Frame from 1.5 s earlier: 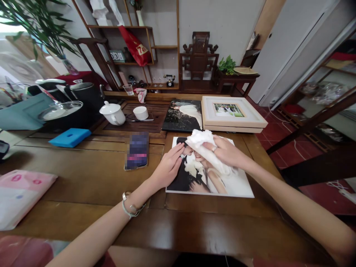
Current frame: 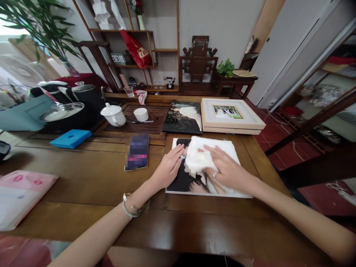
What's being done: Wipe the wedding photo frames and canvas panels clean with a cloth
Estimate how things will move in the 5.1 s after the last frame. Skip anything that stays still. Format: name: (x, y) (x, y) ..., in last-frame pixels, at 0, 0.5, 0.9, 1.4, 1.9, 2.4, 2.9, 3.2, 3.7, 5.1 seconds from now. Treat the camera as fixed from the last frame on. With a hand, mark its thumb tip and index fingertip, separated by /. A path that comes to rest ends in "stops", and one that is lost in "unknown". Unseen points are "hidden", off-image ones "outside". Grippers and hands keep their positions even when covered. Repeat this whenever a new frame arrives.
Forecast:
white cloth: (209, 156) (206, 195) (214, 145) (213, 168) (207, 189) (230, 160) (220, 155) (225, 156) (223, 159) (211, 194)
right hand: (205, 167)/(196, 160) (209, 227)/(189, 197) (209, 158)/(203, 147) (218, 187)/(202, 167) (220, 217)/(193, 190) (231, 178)/(217, 160) (221, 168)/(209, 151) (226, 171)/(216, 152) (227, 175)/(214, 156) (215, 225)/(195, 193)

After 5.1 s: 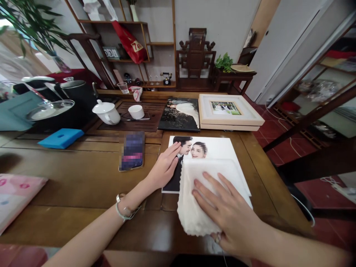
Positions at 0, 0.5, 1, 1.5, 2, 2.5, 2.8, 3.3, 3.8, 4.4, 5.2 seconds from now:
white cloth: (209, 194) (208, 147) (202, 171) (200, 176) (186, 139) (218, 140) (203, 184) (205, 151) (214, 141) (206, 178) (208, 174)
right hand: (213, 226)/(192, 193) (202, 163)/(196, 147) (192, 190)/(190, 169) (197, 193)/(191, 174) (177, 132)/(185, 142) (213, 140)/(210, 142) (203, 209)/(189, 187) (197, 167)/(194, 155) (205, 156)/(201, 147) (210, 202)/(195, 181) (218, 196)/(198, 176)

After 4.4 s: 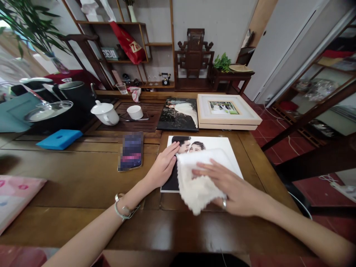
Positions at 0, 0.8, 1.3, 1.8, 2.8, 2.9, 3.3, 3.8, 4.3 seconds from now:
white cloth: (204, 177) (206, 173) (226, 165) (220, 149) (220, 139) (218, 143) (202, 178) (197, 189) (200, 143)
right hand: (208, 200)/(193, 180) (215, 194)/(196, 174) (225, 186)/(216, 163) (217, 162)/(209, 151) (216, 145)/(210, 140) (213, 156)/(207, 147) (212, 199)/(192, 178) (184, 217)/(178, 188) (195, 144)/(195, 149)

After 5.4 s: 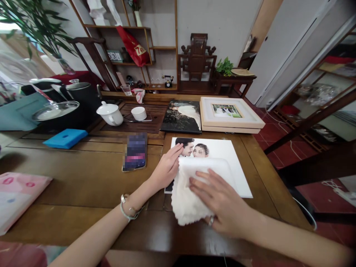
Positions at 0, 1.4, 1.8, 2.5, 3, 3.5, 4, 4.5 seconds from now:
white cloth: (200, 188) (212, 193) (227, 148) (227, 147) (223, 197) (224, 150) (214, 153) (199, 199)
right hand: (203, 216)/(189, 190) (226, 220)/(199, 199) (227, 159)/(217, 148) (227, 158)/(218, 149) (237, 223)/(213, 200) (220, 164)/(213, 150) (213, 167)/(206, 155) (191, 234)/(181, 201)

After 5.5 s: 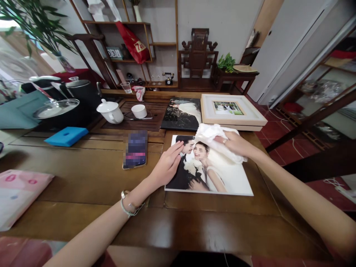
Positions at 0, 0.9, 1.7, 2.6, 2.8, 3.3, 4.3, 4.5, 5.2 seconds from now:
white cloth: (220, 141) (207, 154) (216, 162) (213, 188) (213, 166) (232, 173) (216, 186) (224, 144) (213, 149)
right hand: (213, 135)/(210, 136) (205, 170)/(195, 157) (217, 180)/(203, 163) (225, 210)/(200, 188) (216, 181)/(202, 159) (233, 195)/(217, 170) (228, 203)/(205, 181) (221, 155)/(214, 138) (212, 163)/(200, 145)

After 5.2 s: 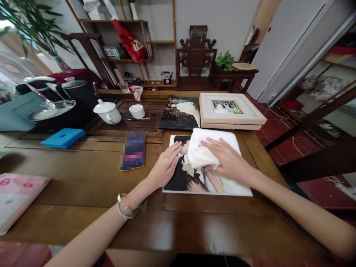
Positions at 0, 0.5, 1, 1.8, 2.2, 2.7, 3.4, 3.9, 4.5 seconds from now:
white cloth: (211, 149) (196, 185) (189, 140) (202, 178) (209, 145) (208, 152) (208, 160) (205, 171) (230, 158)
right hand: (210, 163)/(199, 146) (190, 213)/(183, 183) (181, 134)/(187, 144) (207, 199)/(189, 180) (205, 159)/(198, 152) (208, 165)/(198, 153) (210, 176)/(197, 157) (215, 192)/(193, 174) (231, 172)/(221, 159)

